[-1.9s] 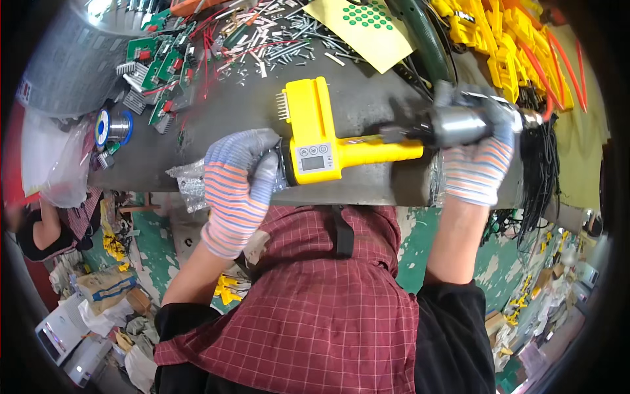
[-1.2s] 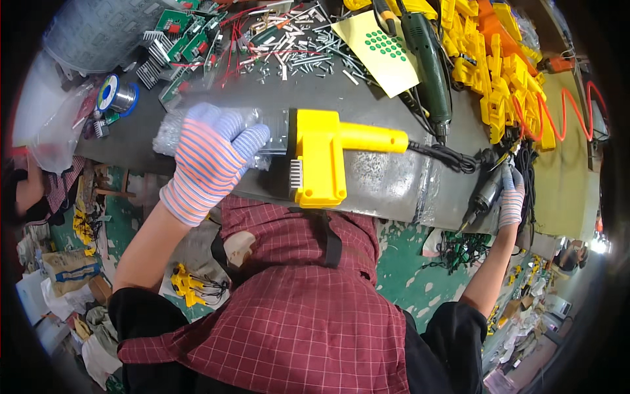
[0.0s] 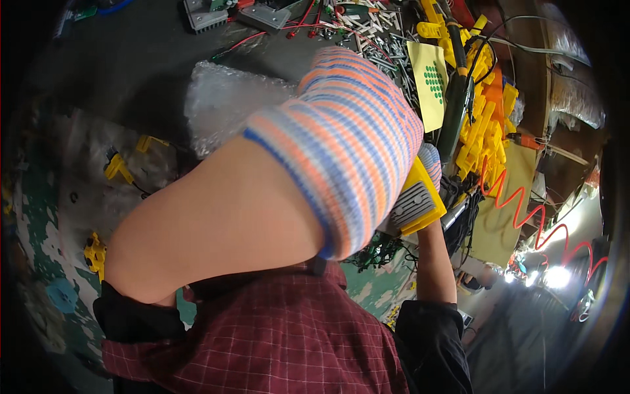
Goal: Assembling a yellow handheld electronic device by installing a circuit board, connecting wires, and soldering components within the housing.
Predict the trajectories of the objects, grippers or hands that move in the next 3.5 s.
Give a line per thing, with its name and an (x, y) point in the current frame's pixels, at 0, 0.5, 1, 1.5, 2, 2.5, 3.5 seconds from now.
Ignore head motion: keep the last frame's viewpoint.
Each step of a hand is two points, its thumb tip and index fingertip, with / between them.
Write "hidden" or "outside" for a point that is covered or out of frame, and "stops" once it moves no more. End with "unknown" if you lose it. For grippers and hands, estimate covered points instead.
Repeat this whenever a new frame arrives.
assembled yellow device with bubble-wrapped plate: (415, 195) (378, 171) (385, 173) (377, 173) (369, 173) (375, 176) (402, 189)
left hand: (344, 168)/(345, 131) (326, 173)/(348, 125) (321, 177)/(355, 120) (314, 183)/(347, 126) (311, 184)/(337, 121) (308, 180)/(346, 123) (434, 228)/(454, 163)
right hand: (392, 163)/(402, 151) (400, 183)/(407, 157) (364, 37)/(362, 25) (446, 130)/(463, 118) (451, 127)/(457, 121) (420, 142)/(428, 139) (415, 226)/(433, 180)

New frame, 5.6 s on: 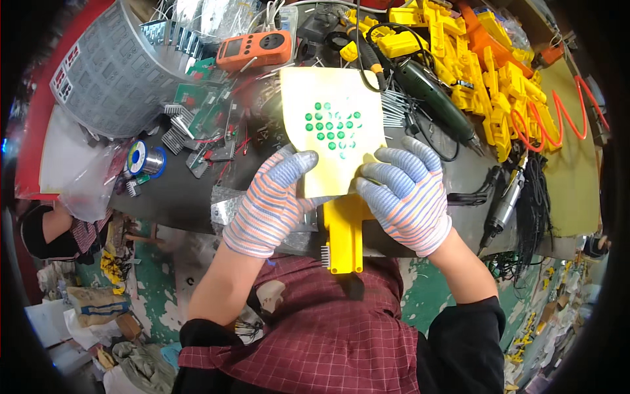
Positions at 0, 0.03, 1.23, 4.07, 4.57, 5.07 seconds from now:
yellow sheet of green stickers: (332, 130) (328, 131) (312, 118) (324, 99) stops
left hand: (303, 138)/(332, 136) (302, 144)/(329, 135) (309, 155)/(310, 126) (196, 279)/(195, 271) (152, 246)/(153, 245) (277, 195)/(275, 179)
right hand: (376, 196)/(364, 181) (374, 198)/(362, 182) (374, 170)/(379, 161) (400, 214)/(397, 205) (384, 211)/(383, 200) outside

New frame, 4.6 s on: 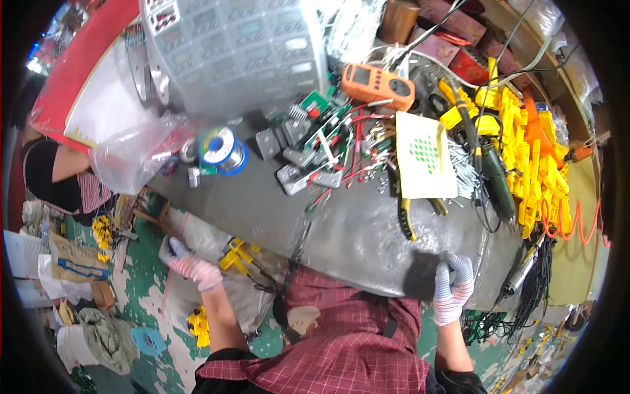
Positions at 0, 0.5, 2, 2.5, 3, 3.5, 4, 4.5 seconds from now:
green electric screwdriver: (497, 180) (497, 180) (497, 180) (492, 178) (528, 198) (526, 204) stops
bubble-wrapped metal heating plate: hidden hidden (388, 277) (383, 268) (379, 268) (386, 266) (388, 269) (384, 264)
black plastic spacer ring: hidden hidden hidden hidden hidden hidden (441, 276) (423, 269)
left hand: (178, 239)/(178, 238) (366, 235)/(369, 220) (441, 300)/(453, 260) (422, 288)/(430, 275) (423, 283)/(431, 272) (427, 285)/(435, 276) (428, 283)/(438, 272) (410, 287)/(428, 246)
right hand: (442, 265)/(446, 257) (369, 1)/outside (437, 289)/(444, 264) (489, 197)/(500, 174) (517, 207)/(533, 197) (499, 145)/(502, 139) (446, 294)/(454, 286) (424, 293)/(432, 277)

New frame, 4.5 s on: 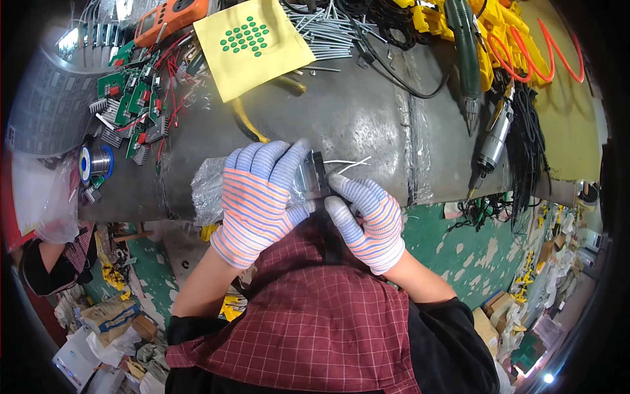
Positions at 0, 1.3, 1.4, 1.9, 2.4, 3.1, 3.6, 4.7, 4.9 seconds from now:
yellow housing half with display cutout: hidden hidden hidden outside (360, 206) (177, 135) (249, 105) (322, 113) (308, 109)
long silver screws: hidden hidden hidden hidden hidden hidden (377, 65) (362, 103) (358, 112)
left hand: (311, 202)/(301, 144) (326, 210)/(314, 155) unknown
right hand: (327, 208)/(331, 181) outside outside outside (457, 221)/(430, 219) (339, 56)/(335, 53) (381, 67)/(377, 53) (356, 132)/(357, 106) (369, 112)/(369, 78)

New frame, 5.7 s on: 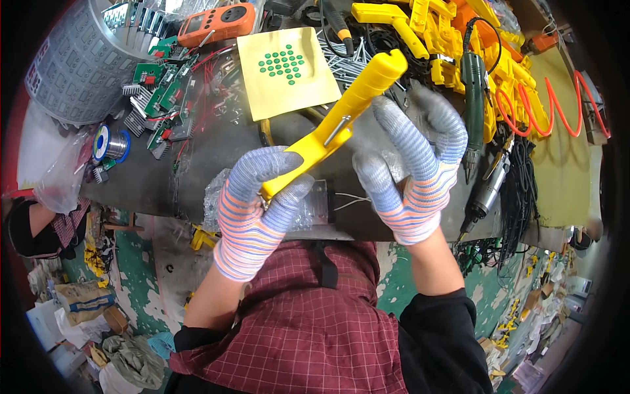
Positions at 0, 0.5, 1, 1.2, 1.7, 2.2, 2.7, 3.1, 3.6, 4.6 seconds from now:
green electric screwdriver: (474, 101) (474, 101) (474, 101) (474, 101) (474, 101) (485, 97) (467, 218) (464, 209) stops
yellow housing half with display cutout: (333, 133) (381, 188) (367, 182) (358, 184) (355, 186) (358, 187) (355, 185) (352, 186) (352, 186) (357, 191)
left hand: (308, 184)/(293, 163) (343, 216)/(329, 134) (340, 231)/(329, 175) (342, 232)/(329, 176) (336, 226)/(331, 178) stops
right hand: (352, 159)/(369, 113) (399, 224)/(390, 194) (377, 213)/(386, 181) (371, 216)/(380, 182) (373, 236)/(387, 190) (471, 111)/(493, 89) (513, 204)/(494, 182) (506, 197)/(489, 173) (507, 196)/(487, 169) (506, 202)/(496, 179)

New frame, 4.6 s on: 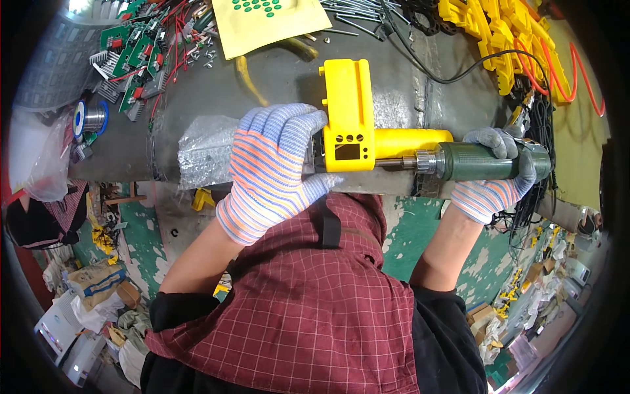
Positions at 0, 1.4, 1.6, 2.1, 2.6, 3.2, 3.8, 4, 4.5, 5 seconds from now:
green electric screwdriver: (482, 162) (481, 134) (480, 133) (482, 125) (468, 64) (456, 61) stops
yellow sheet of green stickers: (268, 18) (268, 18) (268, 18) (268, 18) (268, 18) (268, 18) (268, 18) (268, 18) outside outside
bubble-wrapped metal heating plate: (241, 153) (244, 151) (240, 152) (240, 150) (242, 156) (236, 139) (220, 150) (212, 152) stops
black plastic spacer ring: (319, 150) (316, 148) (316, 148) (317, 146) (310, 148) (305, 128) (297, 133) stops
yellow housing half with display cutout: (354, 133) (353, 131) (351, 131) (351, 127) (347, 128) (338, 137) (333, 141) stops
left hand: (331, 176)/(321, 118) (316, 184)/(308, 118) (316, 184)/(309, 121) (322, 186)/(307, 115) (277, 186)/(277, 128) (259, 117)/(248, 100) (320, 163)/(316, 140) (253, 99)/(233, 68) (177, 36)/(169, 9) (127, 7)/outside
right hand: (531, 163)/(520, 134) (523, 128)/(510, 109) (521, 123)/(509, 107) (525, 116)/(515, 97) (452, 74)/(469, 45) (391, 122)/(397, 109) (362, 118)/(367, 102) (337, 71)/(342, 44) (311, 73)/(306, 30) (296, 56)/(296, 34)

